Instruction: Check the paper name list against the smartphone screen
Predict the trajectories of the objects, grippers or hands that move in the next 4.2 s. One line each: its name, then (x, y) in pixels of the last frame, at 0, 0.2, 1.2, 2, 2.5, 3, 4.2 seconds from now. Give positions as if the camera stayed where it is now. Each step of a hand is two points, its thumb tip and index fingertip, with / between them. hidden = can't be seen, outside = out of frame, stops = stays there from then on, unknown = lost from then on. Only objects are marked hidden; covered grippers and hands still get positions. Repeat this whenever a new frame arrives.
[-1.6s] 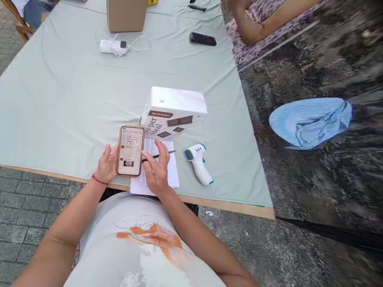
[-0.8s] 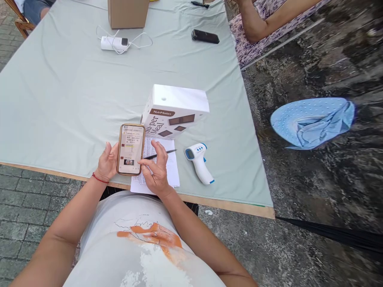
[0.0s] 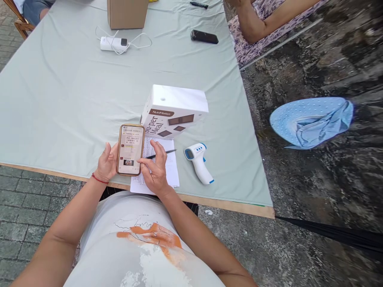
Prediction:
right hand: (144, 164)/(136, 162) (144, 163)/(136, 159) (145, 163)/(136, 159) (138, 161)/(131, 153) (139, 166)/(130, 161) (138, 167)/(128, 164) (146, 165)/(137, 158)

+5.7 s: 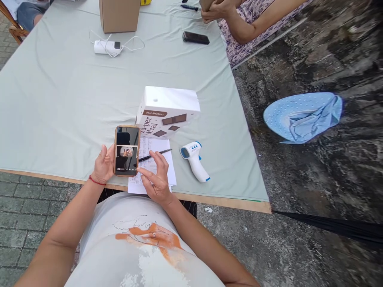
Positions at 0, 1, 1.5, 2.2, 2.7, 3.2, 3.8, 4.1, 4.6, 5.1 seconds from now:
right hand: (144, 175)/(135, 170) (141, 177)/(132, 174) (138, 178)/(130, 174) (138, 178)/(130, 174) (137, 178)/(129, 174) (138, 178)/(129, 174) (136, 178)/(129, 174) (137, 178)/(129, 173) (139, 178)/(131, 174) (140, 175)/(131, 170)

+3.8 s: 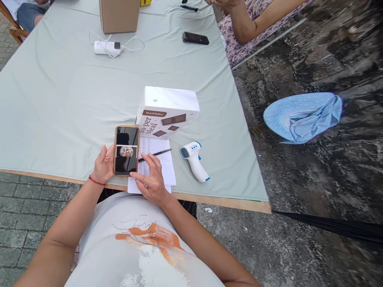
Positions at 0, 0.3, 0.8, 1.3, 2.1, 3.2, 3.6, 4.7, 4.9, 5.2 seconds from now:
right hand: (136, 179)/(128, 174) (136, 178)/(129, 173) (139, 178)/(131, 174) (140, 175)/(131, 170) (133, 160)/(126, 151) (141, 168)/(133, 159) (126, 163)/(120, 156) (123, 168)/(122, 164) stops

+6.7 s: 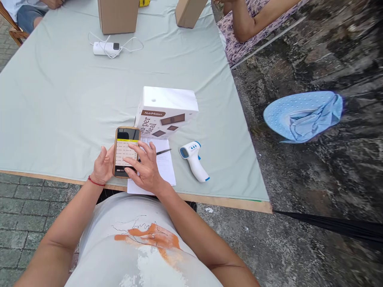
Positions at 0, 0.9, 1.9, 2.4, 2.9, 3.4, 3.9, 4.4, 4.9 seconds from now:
right hand: (125, 168)/(123, 161) (127, 170)/(127, 166) (136, 166)/(132, 162) (136, 164)/(131, 161) (137, 161)/(131, 157) (136, 166)/(129, 163) stops

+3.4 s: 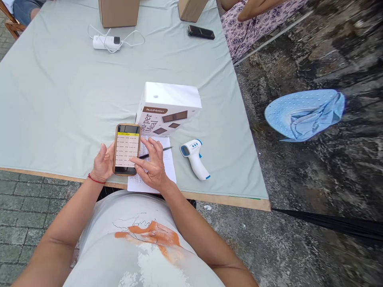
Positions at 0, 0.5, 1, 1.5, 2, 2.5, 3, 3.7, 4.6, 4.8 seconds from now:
right hand: (136, 164)/(129, 160) (136, 162)/(130, 158) (136, 162)/(128, 158) (137, 162)/(128, 159) (139, 162)/(130, 159) (139, 161)/(128, 158) (133, 160)/(122, 156) (142, 161)/(130, 159) stops

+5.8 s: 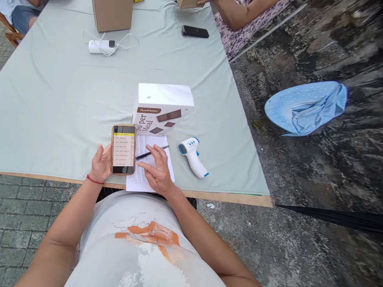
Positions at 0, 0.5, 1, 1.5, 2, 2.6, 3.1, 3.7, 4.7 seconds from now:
right hand: (148, 168)/(135, 164) (138, 169)/(129, 163) (137, 172)/(128, 166) (139, 174)/(129, 171) (136, 177)/(126, 172) stops

